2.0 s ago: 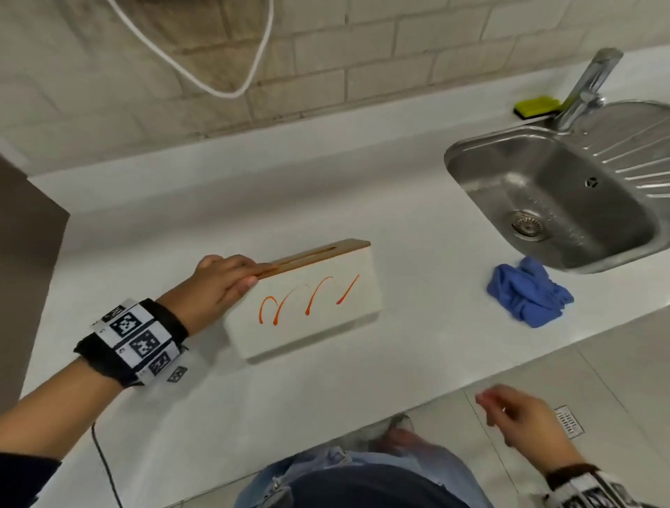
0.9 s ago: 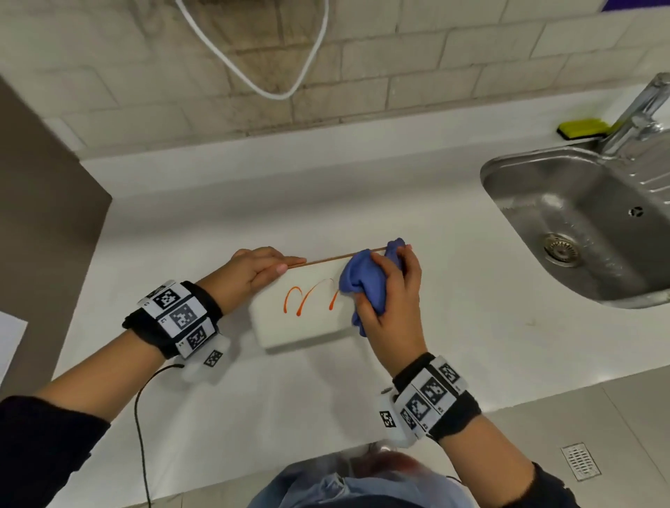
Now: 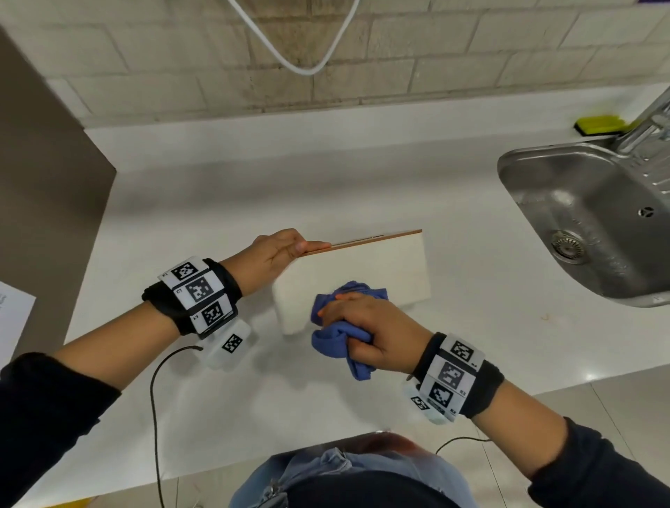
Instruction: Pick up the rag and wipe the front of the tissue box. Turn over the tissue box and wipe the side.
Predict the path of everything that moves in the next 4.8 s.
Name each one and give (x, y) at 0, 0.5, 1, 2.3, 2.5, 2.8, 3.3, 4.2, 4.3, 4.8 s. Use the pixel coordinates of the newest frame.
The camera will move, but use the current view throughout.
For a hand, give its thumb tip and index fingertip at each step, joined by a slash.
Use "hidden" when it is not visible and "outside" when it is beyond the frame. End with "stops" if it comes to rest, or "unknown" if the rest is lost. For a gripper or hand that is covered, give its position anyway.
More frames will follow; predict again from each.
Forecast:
white tissue box with wooden lid: (352, 278) (347, 283) (349, 277) (340, 263) (366, 265) (318, 257) (307, 246) (312, 264) (312, 264) (331, 268)
blue rag: (349, 327) (375, 266) (398, 291) (468, 295) (427, 254) (350, 235) (338, 260) (335, 224) (341, 232) (384, 256)
left hand: (309, 237)/(323, 252) (312, 236)/(330, 246) (309, 239)/(322, 247) (397, 312)/(387, 267) (350, 249)/(360, 216) (293, 226)/(315, 201) (277, 212)/(303, 197) (287, 223)/(312, 201) (290, 222)/(314, 205) (302, 229)/(322, 210)
right hand: (340, 339)/(323, 324) (357, 276)/(345, 265) (380, 322)/(373, 325) (473, 285)/(460, 282) (433, 251)/(421, 236) (356, 214)/(336, 217) (301, 295)/(313, 287) (318, 214)/(328, 212) (302, 237)/(313, 228) (365, 249)/(373, 245)

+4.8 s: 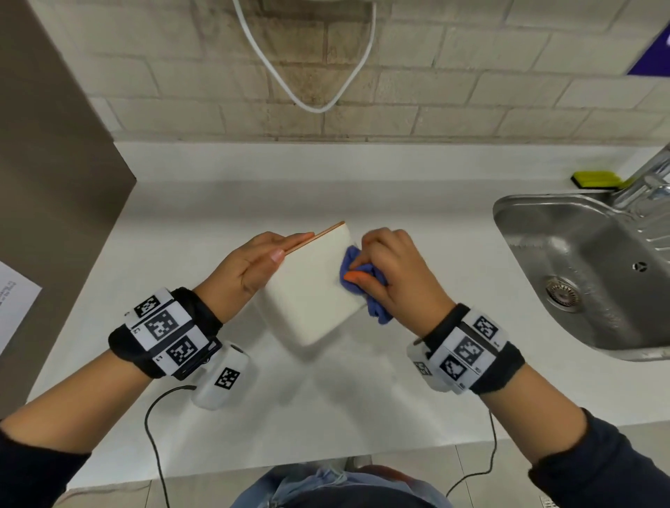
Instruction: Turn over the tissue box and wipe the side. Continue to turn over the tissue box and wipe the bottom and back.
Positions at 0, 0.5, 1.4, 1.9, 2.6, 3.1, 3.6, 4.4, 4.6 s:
white tissue box with wooden lid: (311, 286) (327, 302) (274, 276) (281, 273) (277, 281) (279, 286) (277, 282) (269, 312) (270, 311)
blue rag: (363, 281) (407, 342) (369, 349) (273, 318) (305, 338) (333, 376) (292, 370) (309, 280) (313, 282)
left hand: (286, 248)/(309, 233) (301, 287)/(323, 250) (306, 325)/(297, 290) (246, 312)/(256, 276) (238, 309)/(250, 273) (245, 316)/(257, 278) (241, 309)/(252, 273) (246, 330)/(245, 299) (241, 328)/(248, 297)
right hand: (345, 272)/(354, 270) (388, 337)/(396, 333) (354, 334)/(358, 337) (264, 300)/(263, 301) (293, 312)/(299, 319) (307, 354)/(319, 365) (277, 357)/(288, 358) (302, 281)/(305, 268) (309, 281)/(313, 269)

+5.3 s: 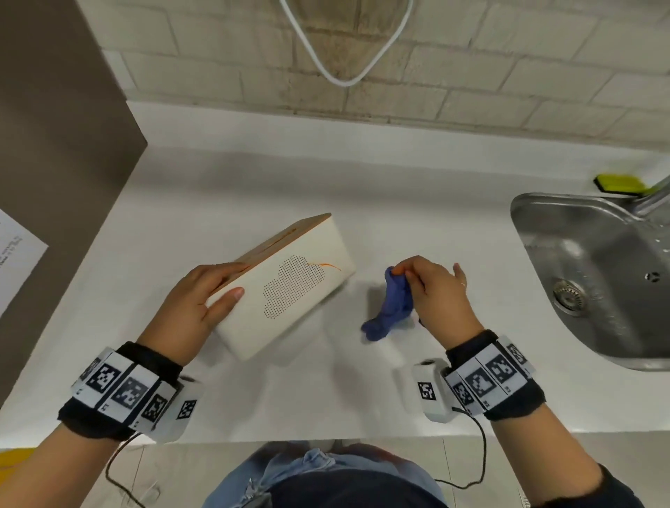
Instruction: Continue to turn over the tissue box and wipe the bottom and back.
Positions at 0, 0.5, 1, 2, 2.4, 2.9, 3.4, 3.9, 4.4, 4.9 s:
white tissue box with wooden lid: (283, 285) (285, 281) (282, 282) (283, 282) (280, 282) (281, 270) (283, 292) (262, 275) (272, 264) (239, 249)
blue rag: (390, 306) (382, 327) (378, 259) (377, 244) (341, 273) (229, 316) (375, 300) (363, 307) (388, 262) (260, 216)
left hand: (239, 293)/(250, 270) (239, 287)/(246, 261) (239, 288)/(248, 263) (237, 284)/(250, 263) (237, 281)/(250, 262) (221, 268)/(242, 254) (253, 313)/(259, 274) (307, 317)/(309, 279) (300, 273)/(302, 231) (205, 227)/(221, 192)
right hand: (414, 270)/(397, 272) (393, 315)/(405, 286) (371, 251)/(380, 244) (394, 244)/(370, 228) (360, 286)/(340, 277) (255, 326)/(229, 313) (398, 306)/(377, 306) (369, 323)/(371, 314) (392, 251)/(384, 246) (270, 231)/(245, 209)

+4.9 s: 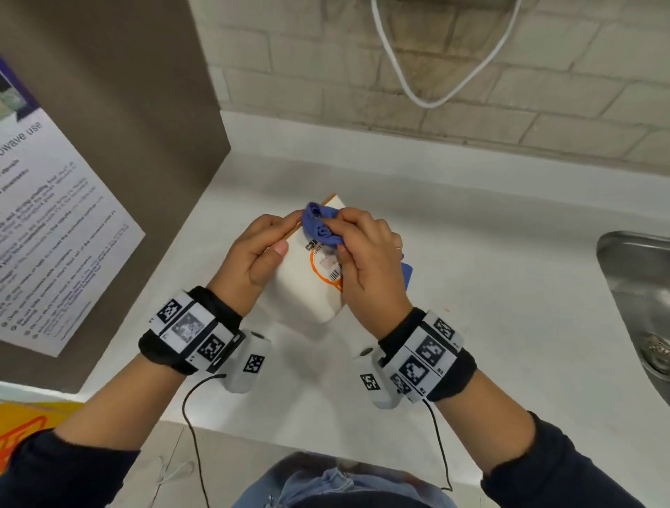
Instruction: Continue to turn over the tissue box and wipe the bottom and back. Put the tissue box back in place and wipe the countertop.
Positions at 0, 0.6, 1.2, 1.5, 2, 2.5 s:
white tissue box with wooden lid: (311, 262) (313, 263) (321, 269) (323, 278) (286, 274) (306, 264)
blue rag: (335, 233) (343, 291) (391, 309) (428, 335) (373, 308) (419, 305)
left hand: (285, 238)/(301, 206) (281, 237)/(307, 215) (287, 244)/(311, 213) (334, 334)/(357, 288) (303, 324)/(273, 295) (321, 336)/(288, 296)
right hand: (342, 248)/(322, 224) (347, 286)/(320, 302) (415, 304)/(393, 310) (445, 329)/(425, 338) (387, 321)/(378, 309) (424, 335)/(417, 300)

